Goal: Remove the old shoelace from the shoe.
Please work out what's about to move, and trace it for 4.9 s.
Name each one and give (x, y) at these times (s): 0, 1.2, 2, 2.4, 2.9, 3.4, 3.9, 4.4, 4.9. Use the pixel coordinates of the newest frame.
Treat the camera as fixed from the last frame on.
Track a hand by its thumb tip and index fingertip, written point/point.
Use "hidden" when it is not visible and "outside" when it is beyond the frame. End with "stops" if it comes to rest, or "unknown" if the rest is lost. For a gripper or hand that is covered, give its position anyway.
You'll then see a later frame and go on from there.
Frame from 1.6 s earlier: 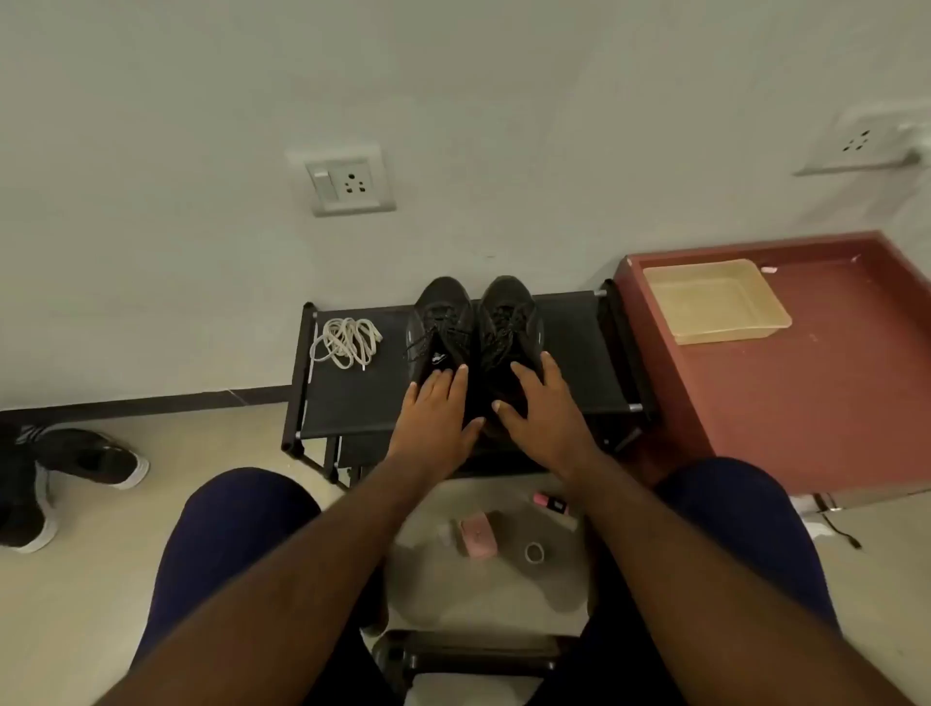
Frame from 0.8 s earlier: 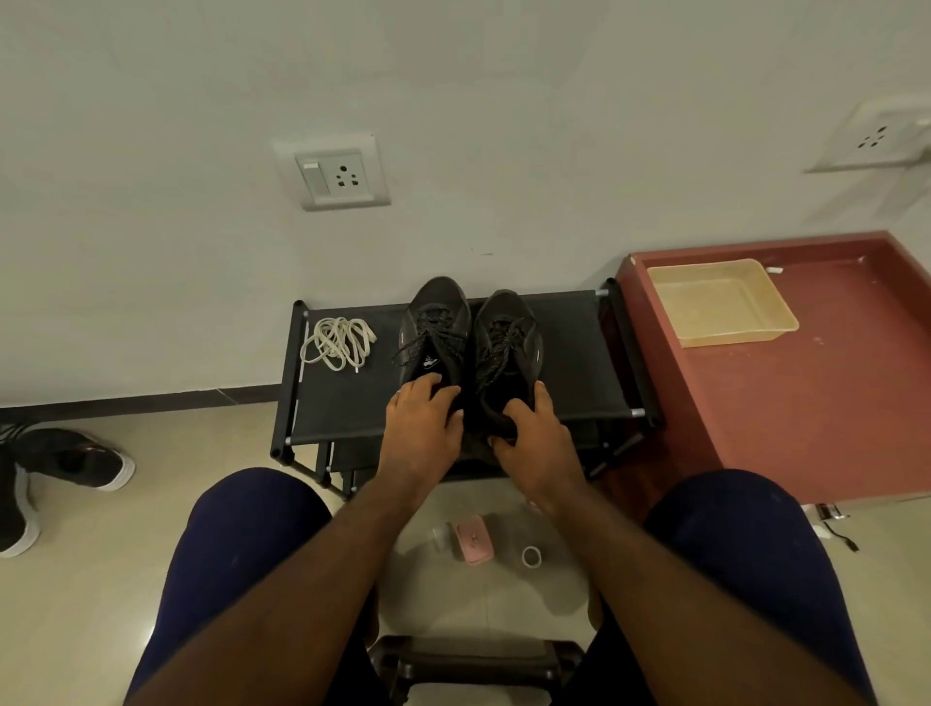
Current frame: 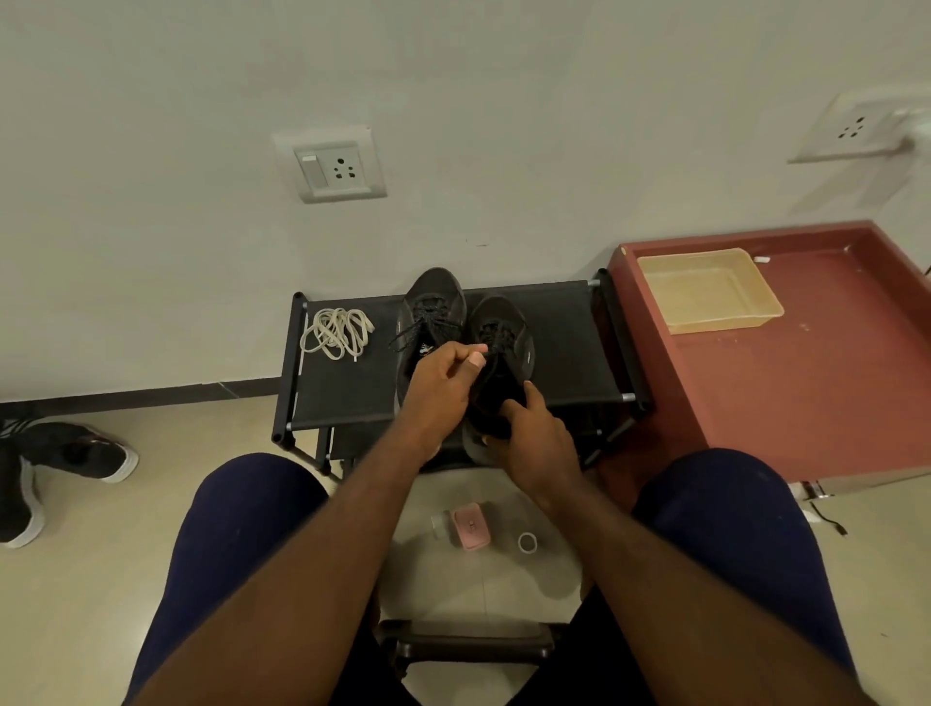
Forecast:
black sneaker: (500, 376) (493, 392) (496, 393) (495, 418) stops
black shoelace: (498, 344) (486, 347) (494, 354) (492, 378) (480, 382) (471, 380) (482, 375) (437, 370) (476, 378)
left hand: (475, 354)/(486, 363) (475, 369)/(473, 347) (482, 390)/(477, 382) (484, 416)/(477, 408) (445, 372)/(455, 392) (424, 362)/(444, 362) (468, 408)/(469, 426) (401, 345)/(402, 360) (474, 403)/(456, 387)
right hand: (484, 436)/(496, 414) (495, 344)/(481, 360) (519, 389)/(511, 369) (516, 420)/(508, 397) (498, 407)/(501, 391) (512, 409)/(501, 379) stops

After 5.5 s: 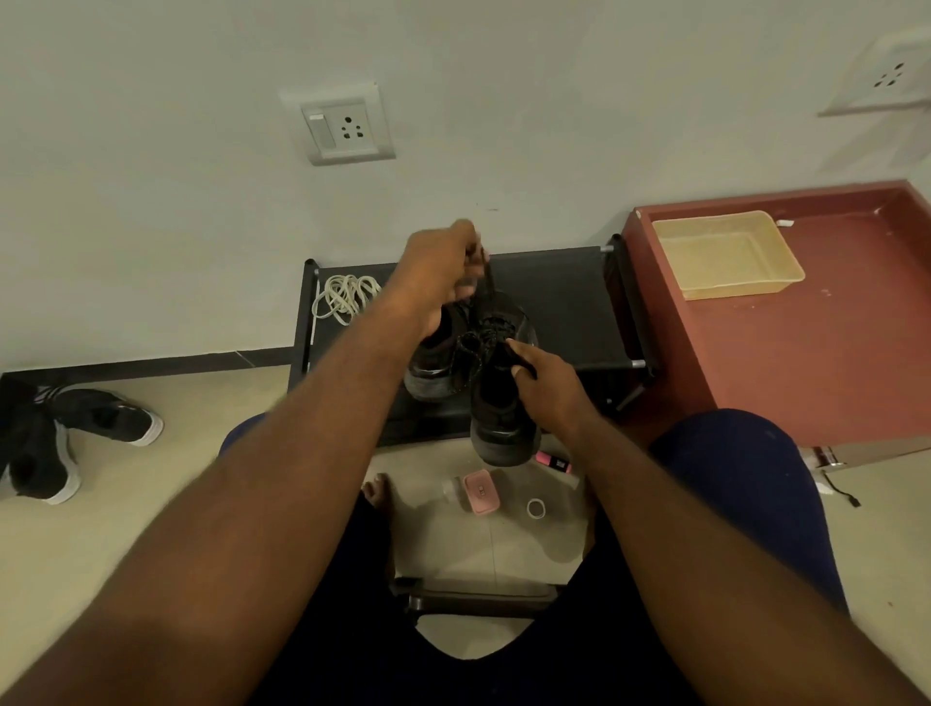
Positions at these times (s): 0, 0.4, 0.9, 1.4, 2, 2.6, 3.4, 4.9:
black shoelace: (489, 313) (513, 320) (505, 338) (502, 342) (470, 322) (498, 342) (545, 339) (508, 336)
left hand: (474, 237)/(485, 249) (499, 305)/(499, 293) (482, 381)/(474, 366) (502, 365)/(496, 356) (417, 258)/(416, 268) (493, 393)/(477, 401) (482, 382)/(487, 379) (506, 353)/(498, 350)
right hand: (519, 365)/(512, 338) (516, 370)/(508, 342) (528, 370)/(521, 362) (521, 379)/(515, 372) (517, 373)/(515, 367) (519, 374)/(512, 362) (627, 271)/(622, 278) (513, 370)/(527, 370)

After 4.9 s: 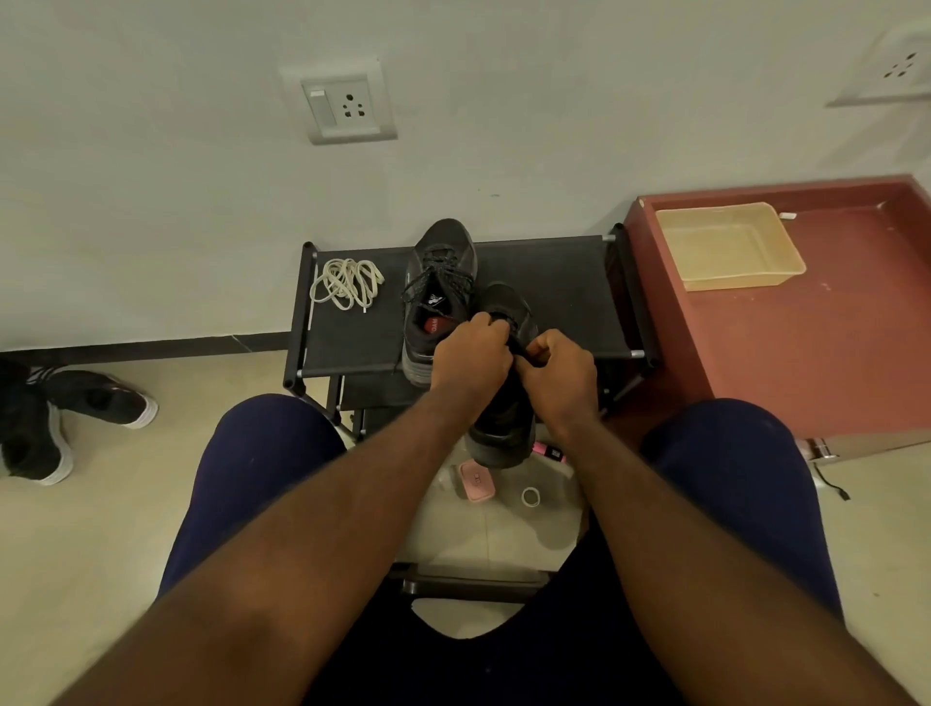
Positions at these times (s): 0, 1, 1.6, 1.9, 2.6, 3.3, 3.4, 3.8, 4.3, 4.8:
black shoelace: (508, 323) (513, 322) (514, 329) (515, 322) (516, 324) (513, 322) (511, 322) (518, 324) (527, 335) (513, 328)
left hand: (505, 340)/(497, 336) (515, 348)/(513, 322) (510, 345)/(510, 307) (509, 330)/(506, 335) (506, 334)/(505, 338) (494, 340)/(495, 325) (501, 346)/(497, 334) (507, 335)/(501, 336) (499, 349)/(500, 347) (499, 348)/(500, 347)
right hand: (513, 357)/(527, 357) (525, 349)/(531, 349) (526, 347)/(531, 349) (525, 349)/(531, 352) (523, 357)/(523, 356) (522, 344)/(520, 353) (522, 349)/(521, 354) (519, 354)/(524, 337) (574, 326)/(591, 314) (516, 380)/(529, 365)

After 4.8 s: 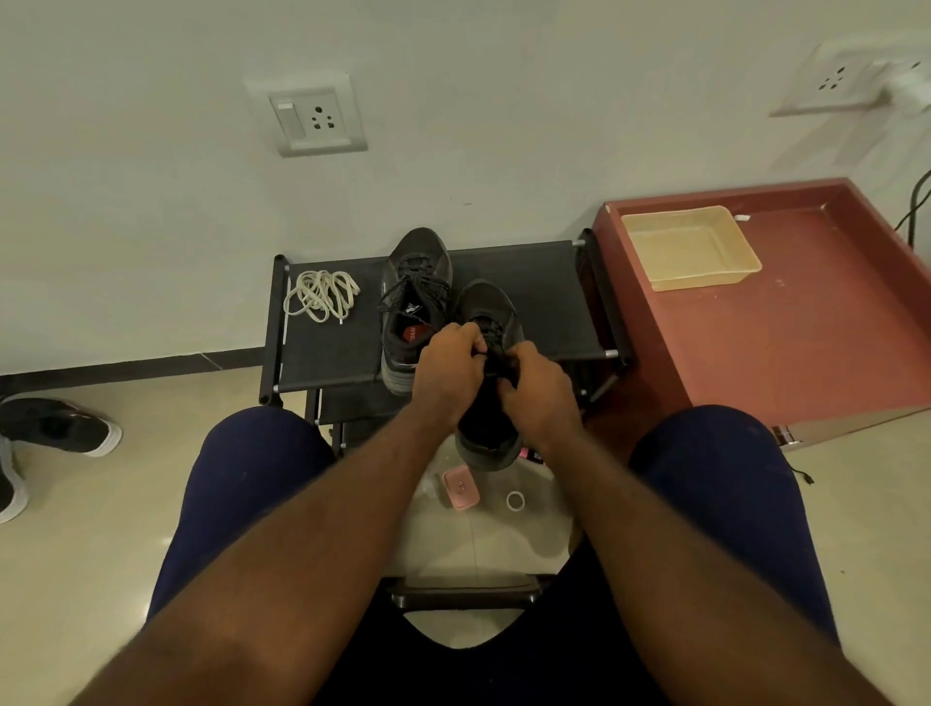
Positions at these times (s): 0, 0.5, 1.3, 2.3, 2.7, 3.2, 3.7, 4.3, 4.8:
black sneaker: (490, 377) (485, 380) (488, 376) (489, 376) (490, 381) (492, 377) (486, 393) (479, 399) (479, 399)
left hand: (479, 354)/(480, 352) (481, 365)/(470, 334) (455, 347)/(459, 349) (453, 347)/(459, 368) (529, 262)/(498, 281) (489, 346)/(480, 355) (455, 369)/(455, 381) (457, 375)/(454, 372) (454, 375)/(455, 367)
right hand: (497, 384)/(509, 369) (495, 374)/(504, 372) (502, 370)/(510, 372) (504, 366)/(512, 368) (504, 372)/(511, 371) (502, 368)/(508, 365) (514, 371)/(517, 384) (473, 380)/(477, 357) (466, 390)/(486, 391)

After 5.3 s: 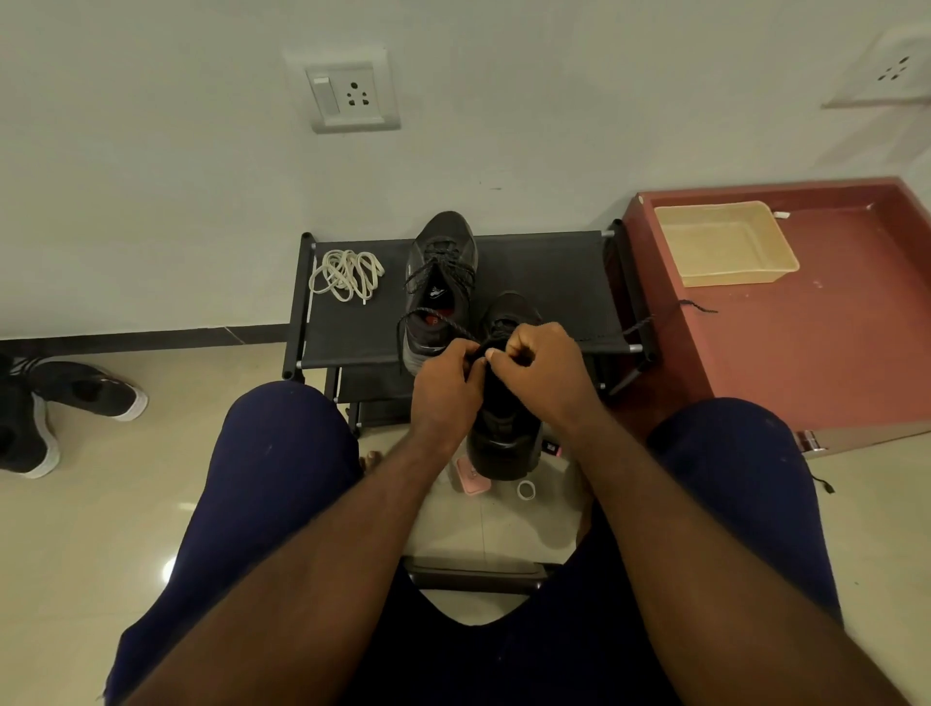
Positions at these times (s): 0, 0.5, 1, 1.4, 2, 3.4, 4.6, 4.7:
black shoelace: (505, 329) (508, 328) (503, 323) (507, 325) (504, 326) (533, 307) (518, 329) (518, 332)
left hand: (482, 356)/(479, 351) (482, 359)/(482, 349) (482, 359)/(480, 348) (482, 357)/(482, 348) (482, 359)/(483, 350) (490, 368)/(494, 356) (518, 368)/(514, 362) (519, 356)/(517, 354)
right hand: (490, 351)/(507, 367) (503, 358)/(507, 372) (490, 356)/(499, 345) (514, 344)/(511, 354) (499, 354)/(502, 347) (574, 245)/(570, 237) (533, 355)/(531, 370) (529, 356)/(531, 373)

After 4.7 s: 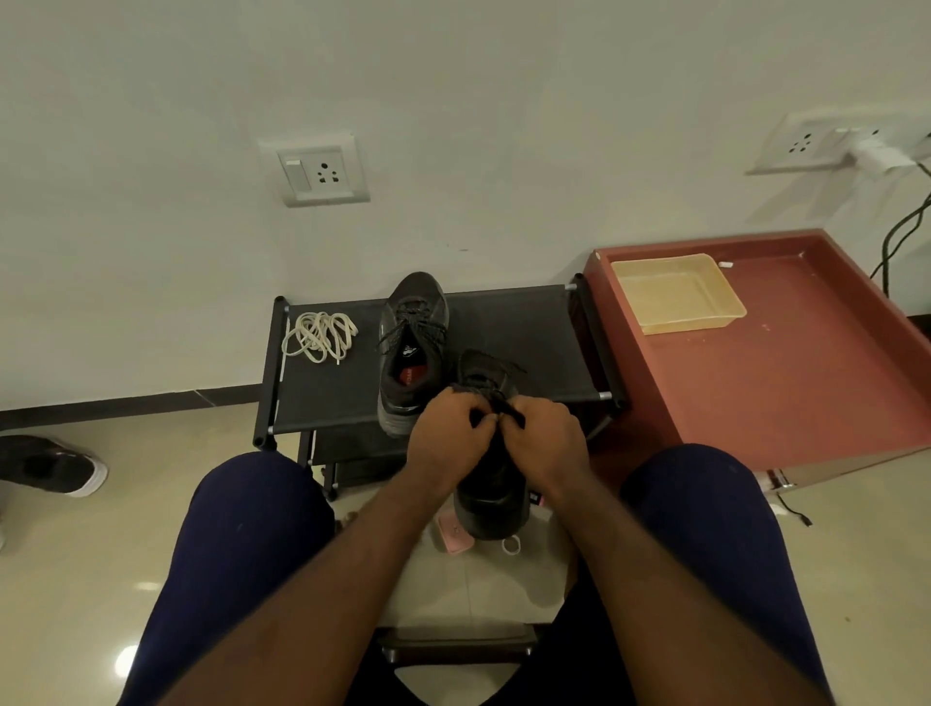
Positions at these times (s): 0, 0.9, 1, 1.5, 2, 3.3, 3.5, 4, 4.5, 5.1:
black shoelace: (490, 387) (482, 393) (482, 390) (482, 386) (480, 384) (479, 387) (479, 387) (477, 394) (477, 402) (487, 400)
left hand: (491, 413)/(490, 410) (477, 426)/(477, 424) (472, 420)/(474, 412) (471, 417)/(478, 395) (465, 383)/(471, 381) (456, 440)/(452, 422) (464, 437)/(457, 418) (470, 430)/(464, 436) (460, 432)/(460, 437) (460, 434)/(463, 432)
right hand: (501, 413)/(504, 429) (502, 418)/(501, 429) (501, 416)/(499, 423) (503, 420)/(496, 424) (503, 417)/(501, 415) (505, 423)/(503, 421) (499, 425)/(498, 412) (495, 434)/(489, 412) (486, 422)/(482, 425) (540, 386)/(536, 394)

